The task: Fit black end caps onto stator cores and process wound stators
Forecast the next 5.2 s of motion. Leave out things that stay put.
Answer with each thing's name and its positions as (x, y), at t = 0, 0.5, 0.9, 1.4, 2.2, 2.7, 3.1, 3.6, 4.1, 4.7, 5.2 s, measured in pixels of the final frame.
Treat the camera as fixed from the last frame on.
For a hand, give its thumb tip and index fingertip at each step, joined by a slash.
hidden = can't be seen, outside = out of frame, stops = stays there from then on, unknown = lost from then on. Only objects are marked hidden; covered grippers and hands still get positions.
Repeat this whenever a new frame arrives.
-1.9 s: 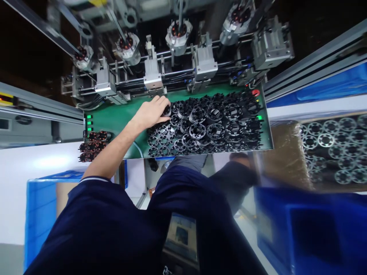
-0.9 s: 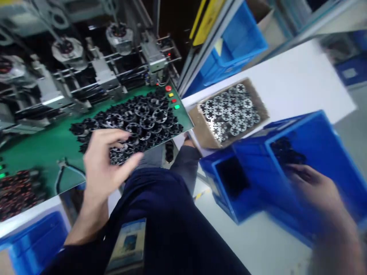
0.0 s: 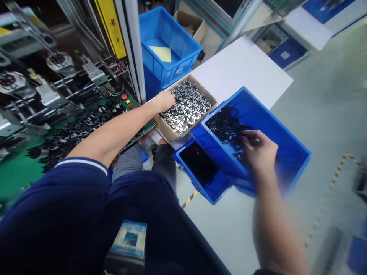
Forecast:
steel stator core: hidden (152, 135) (143, 159) (138, 162) (131, 171) (132, 168) (130, 155) (125, 154) (130, 155) (131, 157) (131, 154)
steel stator core: hidden (146, 155) (139, 182) (134, 184) (131, 188) (129, 191) (134, 172) (129, 171) (131, 175) (131, 177) (134, 171)
black pronged end cap: (251, 140) (211, 150) (140, 166) (144, 168) (139, 173) (140, 171) (132, 151) (129, 149) (135, 153) (136, 156) (134, 148)
black pronged end cap: hidden hidden hidden hidden hidden hidden (148, 177) (134, 174) (137, 176) (138, 178) (142, 169)
left hand: (170, 105)/(172, 107) (146, 128)/(151, 141) (132, 149)/(154, 145) (132, 159)/(160, 148) (139, 179)/(154, 154) (135, 170)/(150, 164) (122, 142)/(135, 145) (117, 141)/(131, 144) (122, 143)/(136, 145) (121, 142)/(138, 147) (120, 141)/(137, 144)
right hand: (241, 139)/(241, 133) (213, 144)/(216, 140) (147, 157)/(142, 159) (146, 163)/(142, 158) (146, 170)/(139, 170) (135, 189)/(134, 166) (146, 181)/(141, 165) (135, 186)/(129, 172) (132, 185)/(135, 169) (131, 186)/(136, 171) (129, 184)/(142, 166)

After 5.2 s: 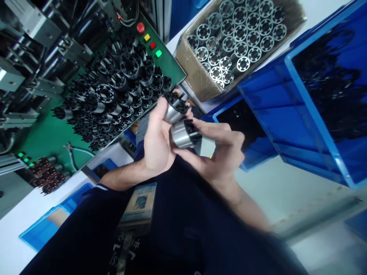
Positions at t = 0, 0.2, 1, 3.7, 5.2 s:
steel stator core: (173, 112) (172, 109) hidden (188, 118) (172, 140)
steel stator core: (180, 135) (195, 141) hidden (197, 148) (167, 161)
black pronged end cap: (178, 103) (164, 101) hidden hidden hidden
black end cap: hidden hidden hidden (202, 121) (171, 136)
left hand: (157, 91)/(180, 96) (176, 112)/(161, 96) unknown
right hand: (172, 151)/(196, 129) (189, 154)/(199, 134) (217, 126)/(222, 122) (225, 159)/(231, 145) (163, 155)/(152, 115)

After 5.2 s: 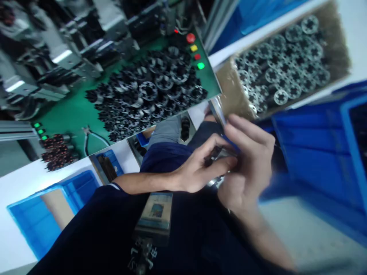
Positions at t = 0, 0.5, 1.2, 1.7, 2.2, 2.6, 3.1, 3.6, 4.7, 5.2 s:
steel stator core: (215, 157) (103, 135) (100, 123) (115, 106) (115, 108) (113, 111) (118, 101) (119, 99) (114, 103) (113, 109)
steel stator core: (216, 180) (146, 133) (104, 94) (114, 88) (118, 87) stops
black end cap: (216, 153) (102, 134) (99, 122) (114, 105) (114, 107) (112, 110) hidden hidden hidden (112, 108)
left hand: (246, 176)/(227, 155) (114, 131)/(103, 127) (108, 121)/(100, 117) (122, 111)/(111, 99) (123, 113)/(111, 96) (118, 111)/(112, 99) (119, 104)/(124, 101) (119, 100)/(126, 100) (116, 105)/(118, 95) (116, 111)/(116, 103)
right hand: (225, 176)/(216, 130) (137, 131)/(129, 125) (94, 91)/(117, 93) (113, 90)/(116, 94) (120, 90)/(120, 90) (121, 88)/(124, 94) (119, 86)/(124, 91) (120, 88)/(123, 92) (123, 90)/(123, 94) (124, 89)/(123, 93)

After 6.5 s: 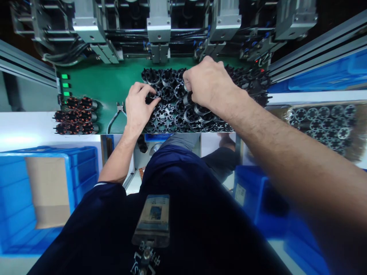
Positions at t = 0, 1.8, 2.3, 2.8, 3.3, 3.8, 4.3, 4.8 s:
steel stator core: hidden hidden hidden (335, 112) (351, 182) outside outside outside
steel stator core: hidden hidden hidden (308, 114) (328, 193) outside outside outside
left hand: (157, 98)/(153, 94) (262, 120)/(250, 117) (303, 110)/(308, 110) (324, 112)/(329, 110) outside/(327, 174) outside outside outside
right hand: (182, 91)/(189, 89) (336, 193)/(339, 182) (329, 196)/(331, 192) (323, 192)/(330, 192) outside outside outside outside

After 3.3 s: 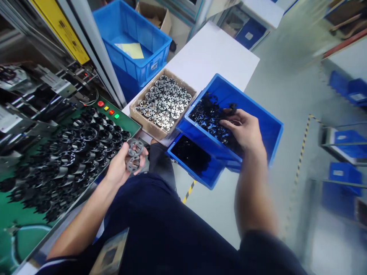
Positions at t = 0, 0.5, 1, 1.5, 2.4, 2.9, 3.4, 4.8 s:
steel stator core: (135, 147) (131, 170) (129, 174) (118, 169) (121, 163) hidden hidden (132, 186)
steel stator core: (132, 163) (133, 192) (128, 202) (128, 185) (130, 185) hidden hidden (132, 203)
black pronged end cap: (228, 116) (141, 172) (138, 179) (120, 165) (130, 158) hidden hidden hidden
black pronged end cap: (235, 122) (157, 166) (148, 176) (152, 177) (137, 184) (136, 193) (140, 187) hidden
left hand: (128, 139)/(138, 146) (122, 158)/(146, 149) (131, 172)/(149, 162) (110, 153)/(127, 155) (85, 152)/(129, 150) unknown
right hand: (216, 122)/(220, 114) (135, 189)/(144, 170) (131, 195)/(135, 182) (154, 188)/(154, 158) (137, 195)/(135, 180) (136, 204)/(129, 191) (142, 198)/(135, 185) (191, 161)/(189, 157)

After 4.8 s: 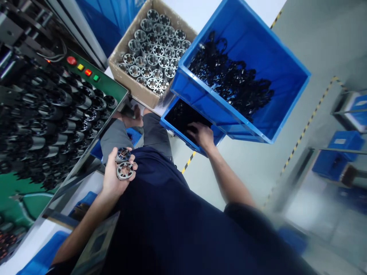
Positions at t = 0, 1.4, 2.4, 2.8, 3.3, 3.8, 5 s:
steel stator core: (123, 155) outside outside (2, 243) outside outside outside
steel stator core: (124, 171) outside outside (13, 257) outside outside (10, 246)
black end cap: hidden (67, 262) (0, 250) (1, 241) outside outside outside
black end cap: hidden (63, 249) outside outside outside outside outside
left hand: (116, 147)/(129, 148) outside/(39, 257) outside outside/(9, 206) outside outside outside/(3, 215)
right hand: (189, 130)/(187, 126) (72, 237)/(39, 262) (28, 227)/outside (18, 241)/outside (0, 262)/outside outside (16, 246)/outside

